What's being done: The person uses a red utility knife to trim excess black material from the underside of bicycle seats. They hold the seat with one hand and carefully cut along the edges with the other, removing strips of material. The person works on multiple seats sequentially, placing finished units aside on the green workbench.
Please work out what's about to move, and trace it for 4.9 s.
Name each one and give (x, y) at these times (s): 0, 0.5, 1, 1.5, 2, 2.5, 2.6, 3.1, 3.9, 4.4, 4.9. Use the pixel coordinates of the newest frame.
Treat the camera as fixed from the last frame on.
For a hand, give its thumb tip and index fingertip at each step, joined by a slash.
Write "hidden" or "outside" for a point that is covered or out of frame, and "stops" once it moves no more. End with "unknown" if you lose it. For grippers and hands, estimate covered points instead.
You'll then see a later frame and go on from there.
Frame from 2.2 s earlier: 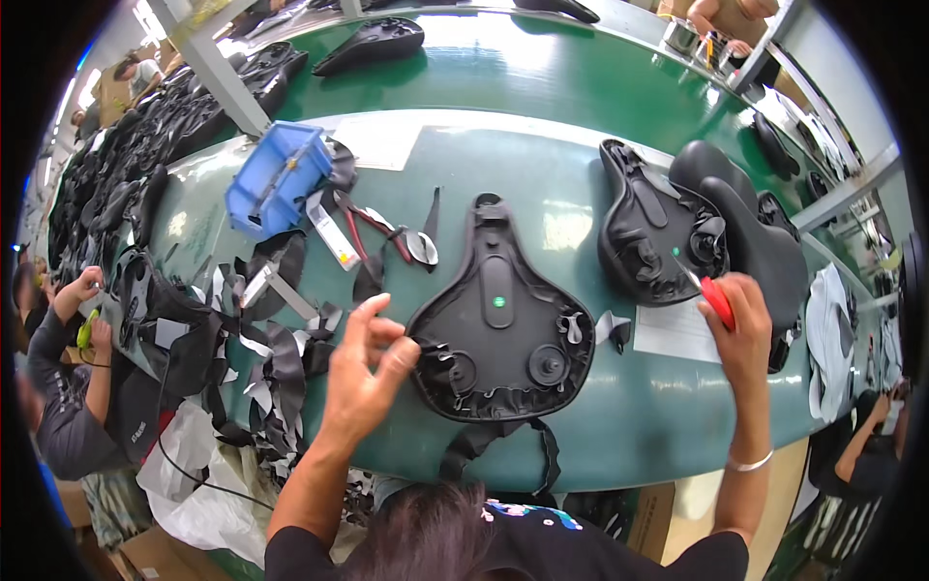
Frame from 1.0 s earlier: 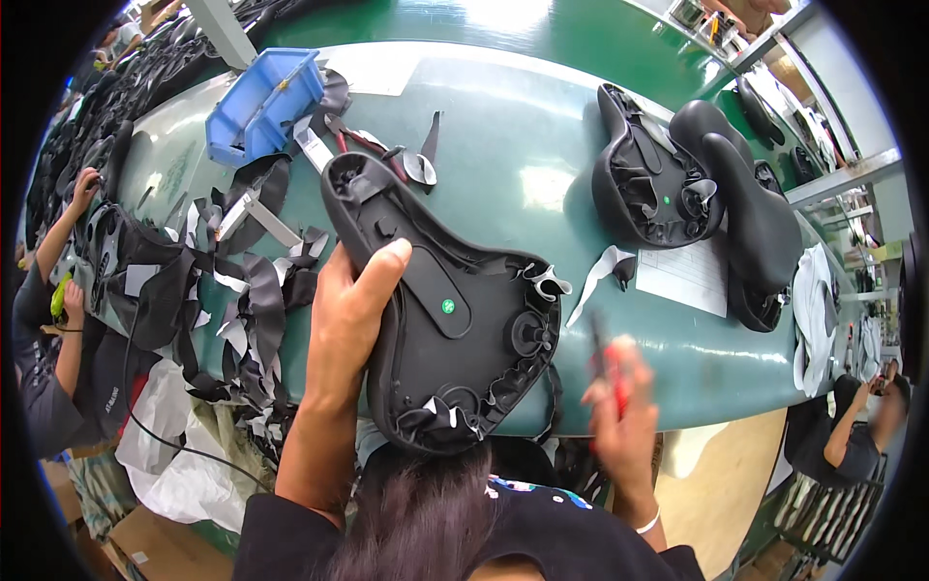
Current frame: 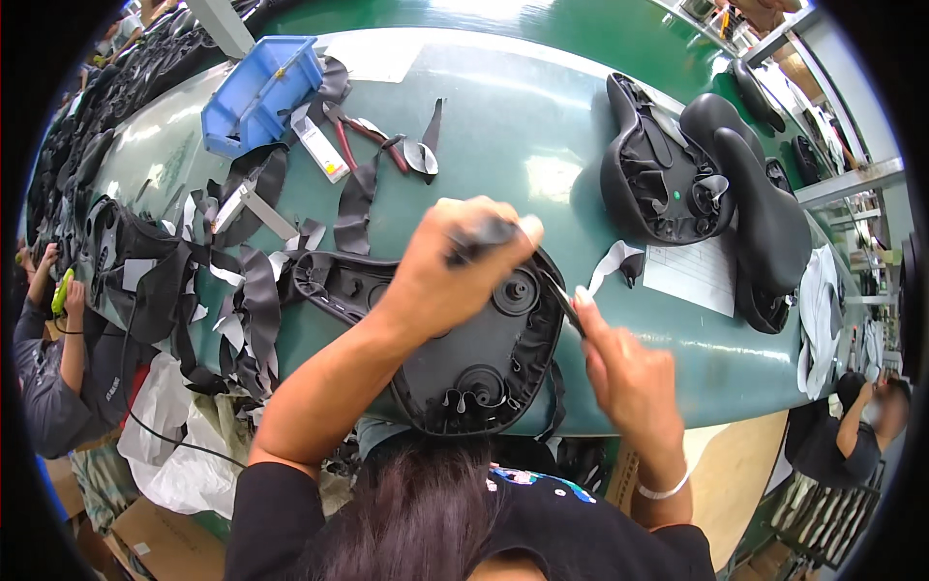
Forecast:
red utility knife: (570, 309) (571, 281) (567, 262) (550, 263) (570, 324) (577, 392) (580, 394) (649, 314) (326, 270) (371, 260) (376, 259)
black bicycle seat: (457, 341) (457, 291) (472, 312) (487, 348) (475, 358) (475, 358) (475, 358) (436, 16) outside stops
red-handled pliers: (356, 134) (356, 134) (356, 134) (356, 134) (356, 134) (356, 134) (356, 134) (356, 134) (407, 139) (451, 213) (447, 240)
strip of black trim: (479, 240) (443, 163) (504, 234) (343, 300) (451, 278) (311, 192) (145, 184) hidden hidden hidden hidden
left hand: (531, 230)/(520, 246) (483, 147)/(462, 146) (488, 220)/(482, 204) (391, 251)/(456, 271) (466, 255)/(457, 228) (187, 123)/(238, 164) (196, 148)/(221, 161) (450, 295)/(432, 280) (353, 313)/(349, 254) (387, 320)/(389, 254) (388, 316)/(392, 260)
right hand: (590, 351)/(582, 295) (592, 320)/(583, 262) (585, 290)/(573, 237) (595, 273)/(554, 248) (613, 358)/(585, 311) (589, 427)/(598, 377) (589, 429)/(602, 379) (651, 326)/(659, 293) (424, 158)/(433, 142) (452, 260)/(473, 236) (442, 275)/(468, 261)

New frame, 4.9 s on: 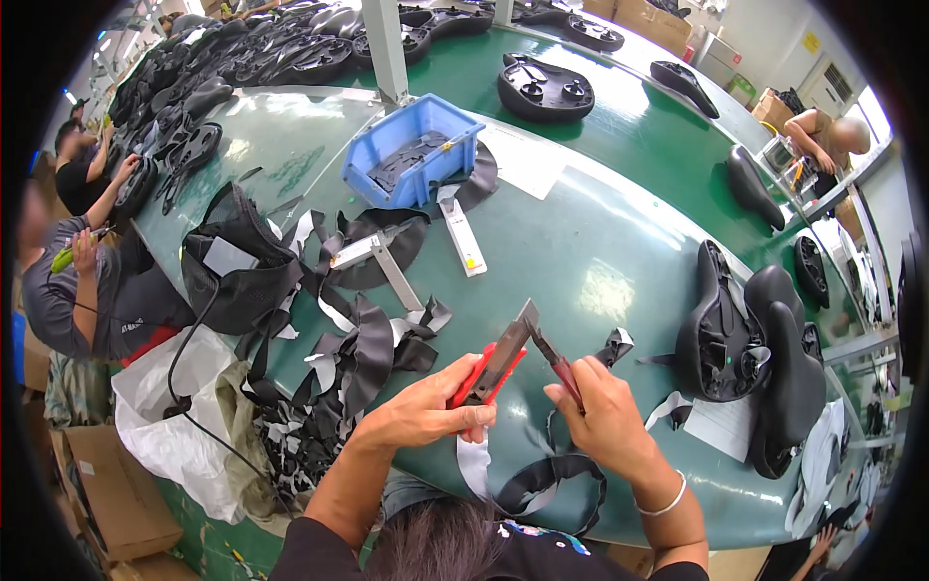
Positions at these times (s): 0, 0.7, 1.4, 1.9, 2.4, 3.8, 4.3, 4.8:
red utility knife: (496, 363) (456, 349) (693, 145) (722, 179) (581, 419) (648, 409) (619, 434) (632, 440)
black bicycle seat: (752, 186) (752, 186) (752, 186) (718, 146) (628, 295) (525, 441) (510, 447) (529, 425)
red-handled pliers: (559, 366) (477, 171) (550, 217) stops
left hand: (500, 415)/(504, 365) (468, 380)/(476, 351) (624, 263)/(614, 246) (626, 311)/(622, 310) (592, 238)/(612, 265) (534, 400)/(508, 371) (573, 419)/(551, 425) (574, 370)/(587, 348)
right hand: (547, 393)/(570, 387) (483, 213)/(503, 207) (669, 139)/(675, 144) (720, 160)/(733, 174) (620, 419)/(606, 389) (634, 438)/(645, 408) (622, 472)/(623, 428) (632, 464)/(645, 423)

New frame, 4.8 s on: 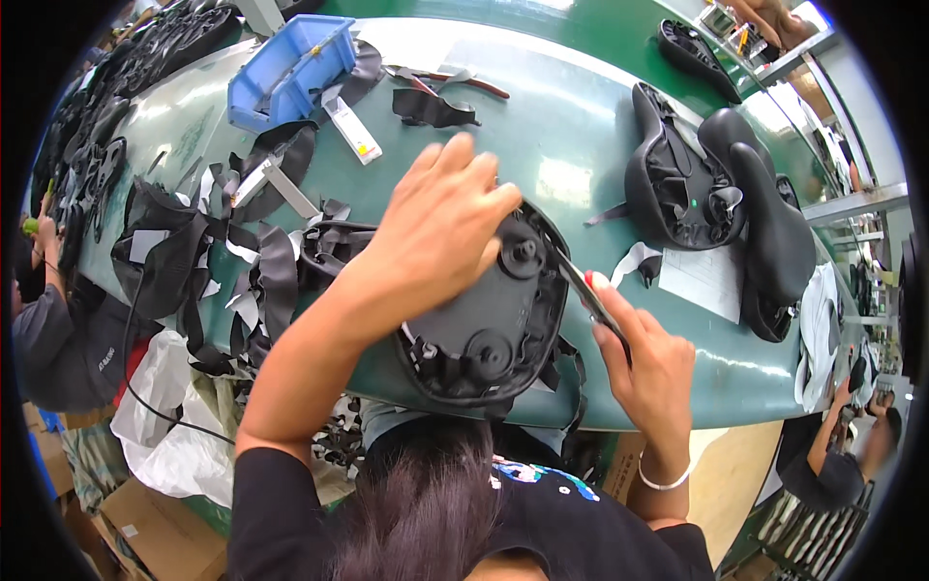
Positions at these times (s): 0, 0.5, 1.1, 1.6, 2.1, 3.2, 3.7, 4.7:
red utility knife: (592, 302) (605, 225) (626, 321) (640, 383) (631, 320) (637, 25) (650, 263) (643, 245)
black bicycle seat: (479, 312) (515, 298) (518, 345) (518, 345) (510, 337) outside stops
black bicycle seat: (697, 58) (697, 58) (697, 58) (697, 58) (697, 58) (588, 7) (519, 261) (472, 311)
strip of black trim: hidden (454, 220) (381, 132) (611, 166) (581, 194) stops
left hand: (495, 230)/(502, 199) (415, 152)/(487, 194) (441, 138)/(454, 131) (622, 32)/(615, 79) (521, 265)/(484, 243) (556, 153)/(554, 163) (527, 155)/(527, 158) (402, 213)/(385, 195)
right hand: (601, 332)/(602, 278) (631, 253)/(602, 212) (651, 365)/(642, 316) (638, 415)/(656, 364) (588, 355)/(624, 309) (621, 15)/(626, 22) (630, 297)/(657, 248) (616, 274)/(641, 223)

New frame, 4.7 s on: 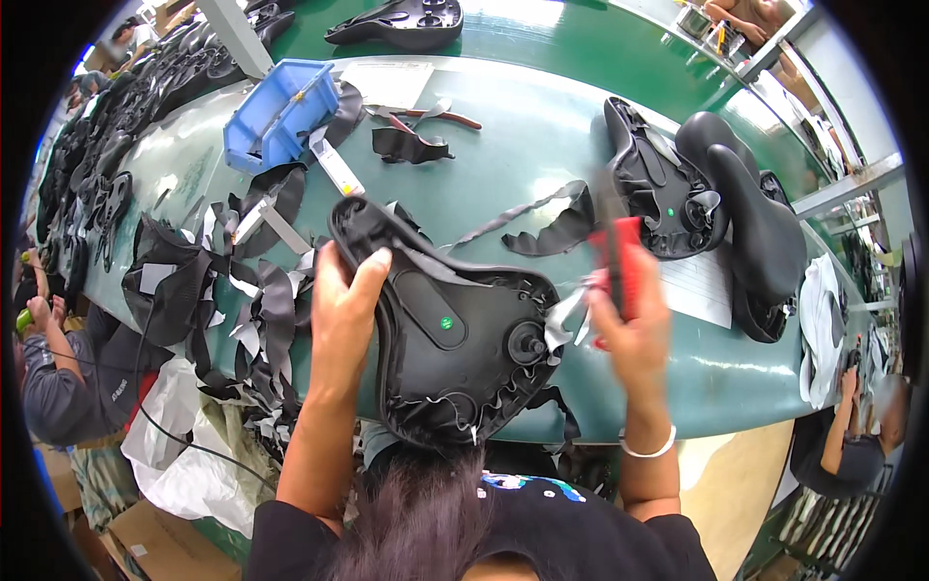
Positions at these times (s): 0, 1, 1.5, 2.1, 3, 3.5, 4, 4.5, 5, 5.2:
red utility knife: (617, 261) (589, 298) (575, 277) (596, 323) (687, 253) (582, 365) (615, 319) (624, 360) (570, 273) (638, 313)
black bicycle seat: (450, 334) (490, 322) (481, 333) (456, 348) (534, 39) (546, 26) (546, 26) (546, 26) (546, 26) hidden
black bicycle seat: (662, 189) (662, 189) (662, 189) (662, 189) (650, 189) (512, 293) (478, 297) (452, 334) (454, 358) (482, 361)
strip of black trim: hidden hidden (435, 262) (531, 276) (482, 333) hidden hidden hidden hidden hidden
left hand: (383, 247)/(371, 230) (529, 231)/(514, 230) (408, 239)/(459, 287) (527, 282)/(517, 275) (497, 178)/(498, 166) (441, 264)/(455, 269) (509, 217)/(490, 209) (416, 269)/(406, 253) (536, 320)/(527, 295) (535, 304)/(511, 311)
right hand: (592, 292)/(614, 240) (596, 337)/(600, 285) (612, 291)/(575, 264) (620, 355)/(603, 307) (670, 254)/(674, 241) (554, 394)/(559, 373) (606, 345)/(587, 296) (579, 391)/(611, 339) (561, 318)/(581, 244) (625, 343)/(638, 286)

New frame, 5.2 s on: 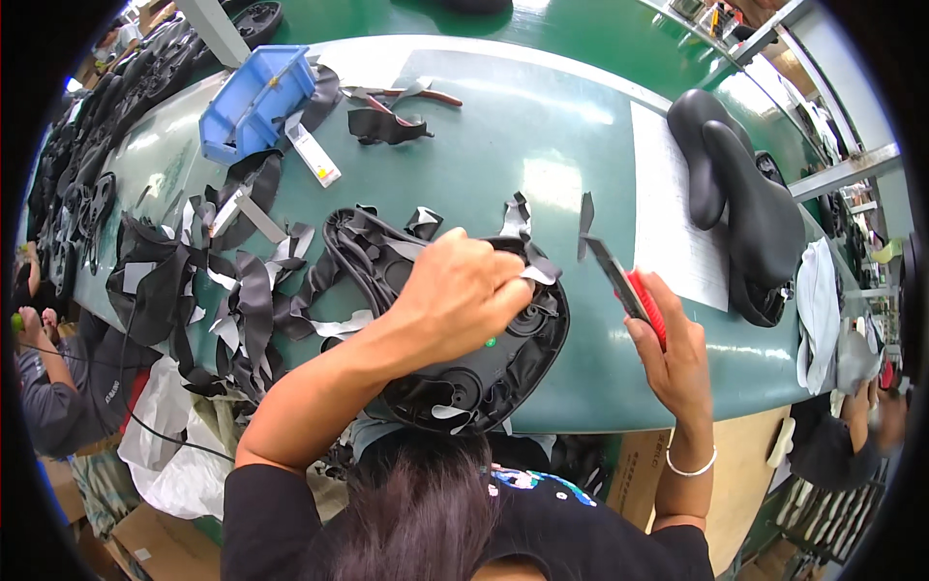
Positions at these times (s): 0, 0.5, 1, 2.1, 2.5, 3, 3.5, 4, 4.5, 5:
red utility knife: (631, 295) (572, 356) (563, 335) (615, 369) (609, 424) (796, 282) (506, 367) (603, 300) (586, 311) (546, 272)
black bicycle seat: (464, 349) (473, 335) (459, 298) (515, 342) (515, 342) (588, 32) outside stops
black bicycle seat: (758, 206) (758, 206) (758, 206) (758, 206) (758, 206) (755, 215) (549, 231) (486, 270) (468, 261) (437, 333)
strip of black trim: (537, 270) (426, 239) (494, 177) (568, 195) (450, 103) hidden hidden hidden hidden hidden
left hand: (520, 287)/(494, 295) (382, 187)/(384, 247) (484, 136)/(490, 155) (569, 90)/(579, 119) (426, 104)/(412, 95) (476, 227)/(502, 221) (294, 429)/(298, 401) (467, 182)/(469, 205) (475, 182)/(467, 192) (381, 274)/(381, 270)
right hand: (618, 327)/(631, 266) (581, 393)/(585, 338) (575, 358)/(576, 301) (622, 405)/(631, 347) (600, 434)/(624, 390) (793, 266)/(798, 252) (549, 364)/(545, 342) (587, 317)/(605, 288) (596, 343)/(597, 286) (548, 307)/(581, 234)

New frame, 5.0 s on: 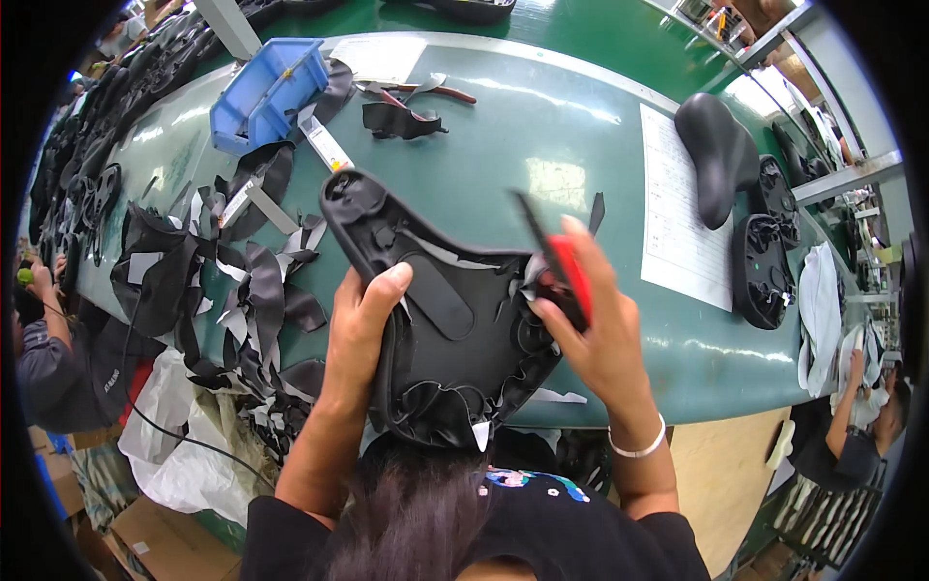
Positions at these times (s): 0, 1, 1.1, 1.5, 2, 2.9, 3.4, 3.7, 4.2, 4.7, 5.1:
red utility knife: (559, 269) (586, 332) (593, 317) (578, 316) (584, 255) (574, 319) (658, 359) (772, 224) (745, 118) (667, 41) (615, 266)
black bicycle seat: (450, 327) (490, 321) (484, 322) (479, 327) (515, 337) (473, 354) (463, 345) (494, 100) outside stops
black bicycle seat: hidden hidden hidden hidden hidden hidden (761, 119) (761, 119) (738, 103) (630, 13) (480, 237)
strip of black trim: hidden (464, 188) (532, 226) (530, 240) (430, 285) (380, 162) (481, 249) hidden hidden hidden hidden
left hand: (398, 267)/(396, 263) (514, 208)/(503, 208) (533, 233)/(525, 220) (523, 222)/(516, 211) (431, 241)/(468, 304) (375, 114)/(405, 137) (470, 237)/(476, 195) (465, 129)/(473, 127) (567, 172)/(554, 172) (553, 129)/(548, 129) (436, 145)/(453, 154)
right hand: (560, 303)/(594, 232) (597, 381)/(601, 322) (604, 355)/(611, 298) (586, 361)/(591, 304) (609, 276)/(569, 246) (606, 356)/(582, 301) (625, 379)/(658, 343) (744, 222)/(755, 214) (751, 130)/(750, 125) (675, 77)/(680, 55) (581, 305)/(605, 254)

